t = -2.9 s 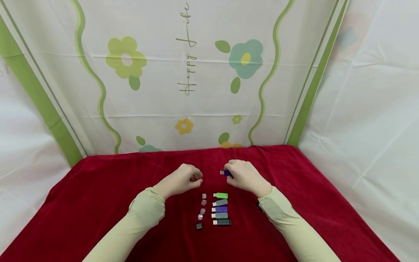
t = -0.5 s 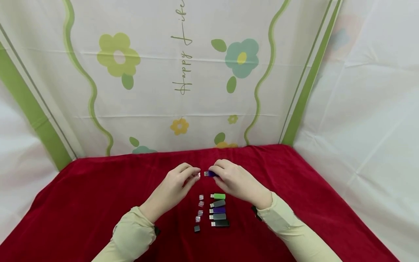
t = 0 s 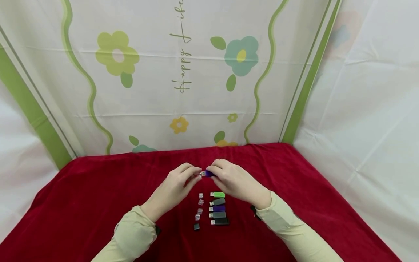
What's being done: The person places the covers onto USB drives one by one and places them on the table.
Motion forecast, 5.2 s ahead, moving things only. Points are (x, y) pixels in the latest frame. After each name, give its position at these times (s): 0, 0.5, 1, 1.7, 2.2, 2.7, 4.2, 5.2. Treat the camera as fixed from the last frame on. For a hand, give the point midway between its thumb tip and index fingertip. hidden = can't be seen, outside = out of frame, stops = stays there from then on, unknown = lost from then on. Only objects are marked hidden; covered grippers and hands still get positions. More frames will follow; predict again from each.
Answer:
purple USB drive: (208, 174) (207, 176) (207, 175) (207, 176) (207, 177) (205, 178) (206, 181) (218, 181)
clear USB cap: (201, 175) (201, 176) (201, 175) (201, 176) (201, 178) (201, 178) (200, 182) (213, 182)
left hand: (201, 179) (201, 179) (200, 182) (200, 184) (201, 185) (201, 185) (199, 189) (195, 193)
right hand: (209, 177) (208, 179) (207, 178) (209, 180) (210, 178) (212, 179) (209, 185) (222, 183)

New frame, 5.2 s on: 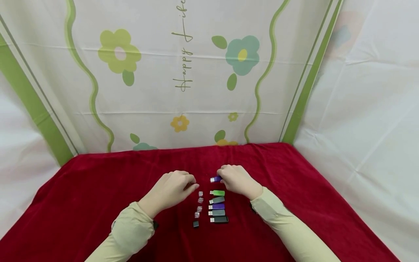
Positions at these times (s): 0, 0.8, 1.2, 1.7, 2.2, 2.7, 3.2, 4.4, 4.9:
green USB drive: (217, 193) (217, 193) (217, 193) (217, 193) (217, 193) (216, 193) (218, 193) (219, 182) (220, 179)
left hand: (195, 190) (194, 192) (194, 192) (195, 192) (193, 194) (192, 197) (192, 199) (190, 194) (193, 191)
right hand: (222, 181) (219, 187) (222, 185) (224, 194) (223, 194) (222, 196) (225, 195) (226, 186) (225, 184)

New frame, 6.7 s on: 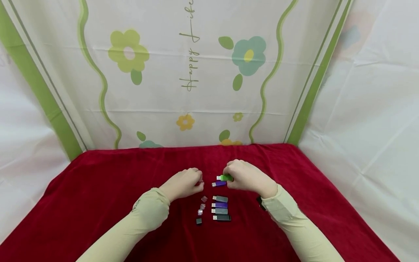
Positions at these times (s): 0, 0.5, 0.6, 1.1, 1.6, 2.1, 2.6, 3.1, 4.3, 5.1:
green USB drive: (225, 178) (223, 179) (222, 179) (220, 181) (214, 186) (212, 187) (210, 188) (210, 187) (209, 190) (207, 191)
clear USB cap: (200, 181) (190, 183) (189, 184) (191, 185) (194, 188) (196, 188) (196, 189) (197, 190) (199, 192) (201, 192)
left hand: (199, 187) (192, 190) (190, 190) (191, 191) (194, 193) (195, 194) stops
right hand: (231, 183) (229, 184) (228, 184) (226, 185) (220, 191) (219, 192) (218, 193) (218, 193) (217, 195) (215, 195)

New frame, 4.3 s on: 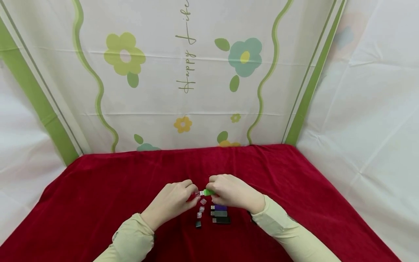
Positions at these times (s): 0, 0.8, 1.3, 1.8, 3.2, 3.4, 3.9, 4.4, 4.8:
green USB drive: (207, 192) (205, 193) (205, 192) (205, 190) (205, 189) (207, 187) (220, 189) stops
clear USB cap: (197, 194) (199, 194) (200, 193) (200, 190) (198, 190) (201, 188) (214, 190) stops
right hand: (216, 197) (214, 197) (212, 196) (210, 193) (209, 193) (212, 191) (225, 192) stops

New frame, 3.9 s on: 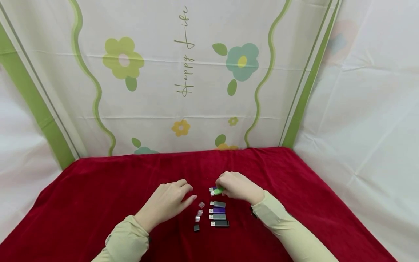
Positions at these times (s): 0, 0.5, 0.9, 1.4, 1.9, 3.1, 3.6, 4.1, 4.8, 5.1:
left hand: (192, 197) (192, 199) (192, 200) (192, 198) (191, 201) (190, 204) stops
right hand: (223, 194) (223, 195) (222, 195) (225, 190) (223, 201) stops

